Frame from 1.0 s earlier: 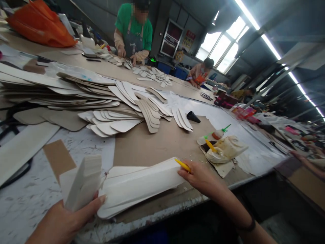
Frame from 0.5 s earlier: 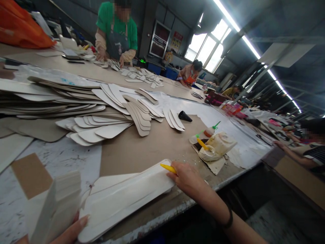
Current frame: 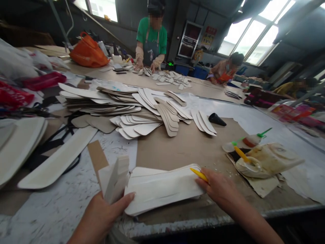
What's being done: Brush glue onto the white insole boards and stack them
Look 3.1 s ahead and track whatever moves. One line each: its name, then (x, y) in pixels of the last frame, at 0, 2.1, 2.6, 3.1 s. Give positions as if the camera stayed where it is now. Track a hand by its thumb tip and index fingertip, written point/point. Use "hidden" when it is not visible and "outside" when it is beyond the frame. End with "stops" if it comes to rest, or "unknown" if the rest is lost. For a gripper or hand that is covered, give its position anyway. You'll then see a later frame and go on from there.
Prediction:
yellow-handled glue brush: (202, 176) (215, 189) (230, 208) (219, 188)
bundle of translucent white strips: (117, 182) hidden hidden (87, 191)
white insole board: (164, 190) (155, 199) (146, 210) (145, 206)
translucent white strip: (164, 187) (153, 192) (146, 193) (158, 191)
right hand: (199, 177)/(199, 181) (200, 182)/(198, 185) (209, 193)/(203, 192) (198, 183)/(198, 188)

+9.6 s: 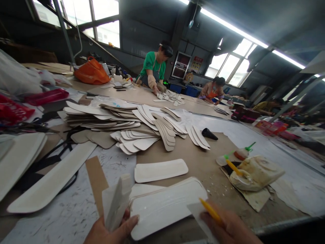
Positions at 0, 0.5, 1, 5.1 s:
yellow-handled glue brush: hidden (167, 199) (151, 196) (197, 155)
bundle of translucent white strips: hidden (120, 195) (118, 195) (113, 169)
white insole board: (168, 207) (168, 207) (168, 207) (162, 165)
translucent white strip: hidden (167, 221) (167, 215) (161, 164)

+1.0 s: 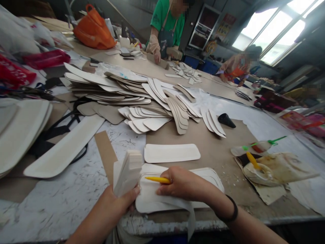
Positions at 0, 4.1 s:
yellow-handled glue brush: (162, 180) (218, 144)
bundle of translucent white strips: (128, 175) (122, 148)
white insole board: (177, 192) (174, 149)
translucent white strip: (180, 203) (173, 148)
left hand: (142, 184)/(136, 198) (136, 149)/(132, 153)
right hand: (159, 194)/(169, 192) (205, 143)/(209, 152)

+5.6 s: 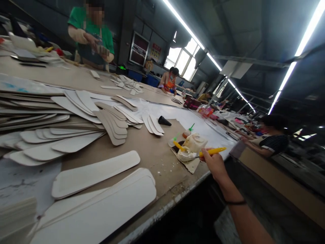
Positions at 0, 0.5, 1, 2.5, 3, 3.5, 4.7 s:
yellow-handled glue brush: (209, 152) (186, 149) (159, 185) (136, 224) (123, 225) outside (150, 198)
right hand: (202, 146)/(200, 151) (185, 151)/(184, 151) (150, 186)/(148, 184) (135, 206)/(128, 208) (104, 226)/(96, 241) outside (125, 209)/(133, 215)

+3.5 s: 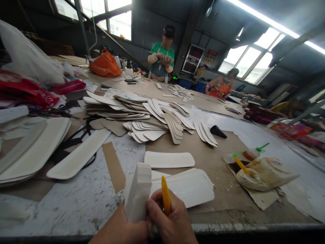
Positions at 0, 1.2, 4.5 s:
yellow-handled glue brush: (167, 200) (228, 202) (227, 202)
bundle of translucent white strips: hidden (118, 210) (123, 187)
white insole board: (182, 190) (182, 190) (174, 200)
translucent white strip: hidden (219, 217) (173, 196)
right hand: (144, 203)/(150, 207) (204, 198)/(206, 207) (207, 194)/(213, 205)

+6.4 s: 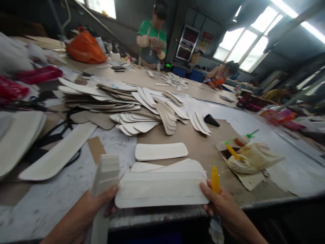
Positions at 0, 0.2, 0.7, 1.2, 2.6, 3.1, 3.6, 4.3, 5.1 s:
yellow-handled glue brush: (216, 193) (211, 183) (197, 141) (200, 163) (206, 179) (193, 197) (188, 195) (144, 187) (158, 190)
bundle of translucent white strips: (104, 182) (103, 180) (121, 148) (122, 175) (127, 174) (124, 175) (120, 177) (116, 185) (112, 187)
white insole board: (161, 189) (162, 186) (162, 147) (159, 149) stops
translucent white strip: (161, 188) (162, 186) (162, 147) hidden hidden hidden hidden hidden hidden
left hand: (122, 183)/(117, 197) (122, 186)/(120, 191) (135, 148)/(129, 157) (134, 182)/(125, 195) (140, 184)/(132, 194) unknown
right hand: (197, 182)/(199, 193) (194, 179)/(197, 190) (190, 144)/(195, 150) (198, 150)/(185, 163) (194, 171)/(195, 177) (191, 185)/(186, 186) (177, 193)/(172, 194) (120, 201)/(130, 200) (138, 190)/(139, 196)

